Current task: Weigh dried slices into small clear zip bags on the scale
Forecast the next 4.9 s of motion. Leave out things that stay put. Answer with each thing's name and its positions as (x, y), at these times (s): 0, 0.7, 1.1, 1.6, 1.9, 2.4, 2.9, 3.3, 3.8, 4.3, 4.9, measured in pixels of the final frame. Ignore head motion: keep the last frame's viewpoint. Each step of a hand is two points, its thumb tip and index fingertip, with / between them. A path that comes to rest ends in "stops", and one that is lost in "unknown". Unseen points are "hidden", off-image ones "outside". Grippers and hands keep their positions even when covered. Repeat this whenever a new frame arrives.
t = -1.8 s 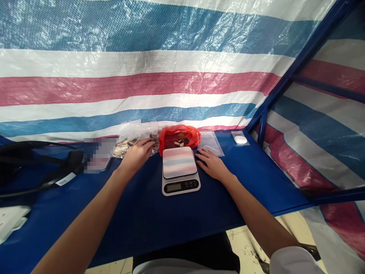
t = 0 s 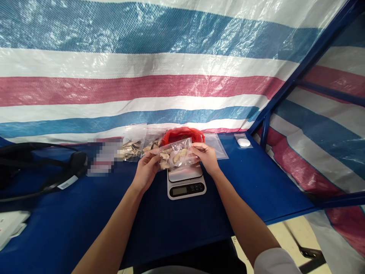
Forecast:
left hand: (162, 155)/(160, 151) (180, 144)/(179, 151) (181, 141)/(180, 146) (181, 141)/(179, 147) (182, 143)/(180, 148) (183, 145)/(180, 148) (178, 144)/(175, 148) (181, 140)/(178, 149) (174, 145)/(170, 149) (175, 144)/(173, 140) (180, 154)/(178, 140)
right hand: (190, 148)/(191, 146) (181, 147)/(180, 145) (180, 145)/(178, 143) (180, 148)/(180, 150) (179, 148)/(179, 150) (181, 147)/(181, 150) (182, 141)/(183, 146) (179, 147)/(179, 150) (184, 144)/(185, 147) (186, 143)/(186, 146) (180, 142)/(181, 145)

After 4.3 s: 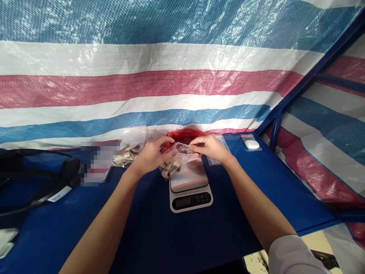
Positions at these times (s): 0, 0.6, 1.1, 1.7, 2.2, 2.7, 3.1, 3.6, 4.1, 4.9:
clear zip bag for dried slices: (176, 160) (177, 159) (176, 161) (178, 151) (176, 139) (174, 131) (177, 130) stops
left hand: (178, 150)/(176, 145) (183, 160)/(180, 143) (182, 160)/(180, 143) (175, 159)/(172, 157) (175, 146)/(169, 142) (170, 133)/(159, 126) (174, 130)/(167, 123) (175, 127)/(169, 122) (172, 121)/(170, 123) (178, 114)/(174, 118)
right hand: (190, 148)/(190, 151) (184, 148)/(184, 150) (180, 148)/(182, 155) (188, 141)/(187, 142) (187, 128)/(185, 127) (189, 128)/(187, 128) (190, 129)/(189, 130) (188, 132)/(187, 134) (187, 133)/(187, 134) (186, 134)/(186, 137)

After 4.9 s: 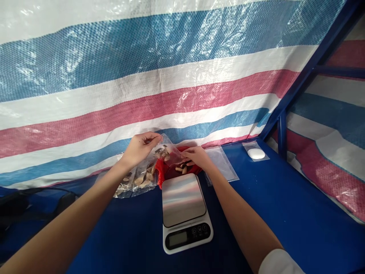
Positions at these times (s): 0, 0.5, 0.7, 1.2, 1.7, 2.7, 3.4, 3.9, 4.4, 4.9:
clear zip bag for dried slices: (169, 150) (170, 150) (170, 152) (169, 150) (169, 149) (168, 148) (167, 150) (165, 151) (165, 153) (160, 155)
left hand: (164, 137)/(163, 140) (164, 141)/(163, 141) (163, 149)/(160, 150) (162, 143)/(160, 147) (162, 142)/(159, 148) (160, 141)/(158, 146) (160, 152)/(157, 155) (157, 150)/(154, 154) (158, 149)/(156, 148) (150, 148)/(148, 151)
right hand: (181, 153)/(180, 157) (183, 154)/(181, 156) (184, 154)/(182, 155) (181, 153)/(181, 151) (181, 152)/(181, 153) (182, 152)/(180, 153) (184, 152)/(182, 152) (178, 155)/(178, 152) (177, 158)/(176, 157) (175, 153)/(174, 152)

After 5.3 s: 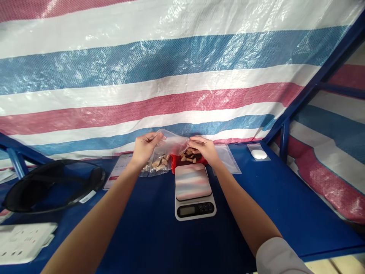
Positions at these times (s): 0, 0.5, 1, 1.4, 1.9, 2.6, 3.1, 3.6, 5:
clear zip bag for dried slices: (172, 143) (179, 151) (180, 149) (180, 151) (187, 163) (179, 183) (185, 180) (187, 185) (225, 155)
left hand: (165, 135)/(164, 139) (170, 142)/(170, 146) (171, 144)/(171, 147) (170, 146)/(171, 147) (174, 159)/(174, 160) (180, 166)/(182, 165) (180, 163)/(179, 164) (183, 166)/(183, 167) (229, 178)/(229, 172)
right hand: (189, 143)/(189, 139) (192, 149)/(192, 146) (188, 144)/(189, 142) (192, 144)/(192, 141) (197, 156)/(198, 153) (190, 170)/(189, 165) (192, 163)/(192, 163) (189, 166)/(189, 166) (226, 143)/(226, 143)

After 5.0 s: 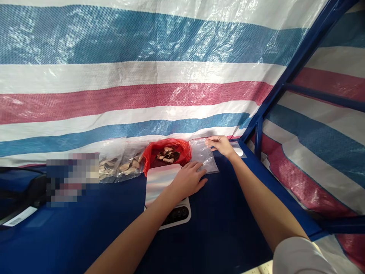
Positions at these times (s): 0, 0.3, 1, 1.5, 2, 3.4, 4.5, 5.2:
clear zip bag for dried slices: (111, 162) (111, 162) (111, 162) (111, 162) (111, 162) (111, 162) (118, 161) (159, 181)
left hand: (206, 179)/(206, 173) (207, 180)/(205, 175) (206, 179)/(202, 174) (202, 173)/(200, 170) (150, 180)/(152, 173) (120, 171)/(125, 157) (119, 166)/(126, 156) (143, 185)/(143, 175)
right hand: (204, 142)/(205, 143) (206, 144)/(206, 141) (197, 156)/(193, 151) (200, 153)/(195, 147) (195, 181)/(191, 173) (188, 178)/(183, 172) (189, 175)/(182, 168) (172, 173)/(171, 165)

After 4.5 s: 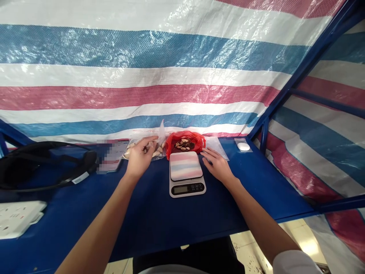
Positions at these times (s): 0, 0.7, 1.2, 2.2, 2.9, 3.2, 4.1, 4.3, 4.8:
clear zip bag for dried slices: (152, 142) (181, 160) (181, 161) (180, 163) (179, 160) (178, 160) (178, 158) (178, 158) (179, 160)
left hand: (155, 143)/(158, 138) (173, 159)/(171, 153) (173, 160)/(172, 155) (184, 145)/(181, 156) (185, 146)/(182, 151) (184, 149)/(182, 151) (180, 147)/(176, 153) (181, 146)/(177, 153) (176, 149)/(173, 152)
right hand: (204, 158)/(198, 154) (192, 154)/(190, 149) (191, 156)/(191, 154) (186, 153)/(183, 153) (183, 150)/(182, 153) (184, 150)/(184, 152) (187, 148)/(187, 151) (185, 149)/(184, 151) (188, 149)/(187, 152)

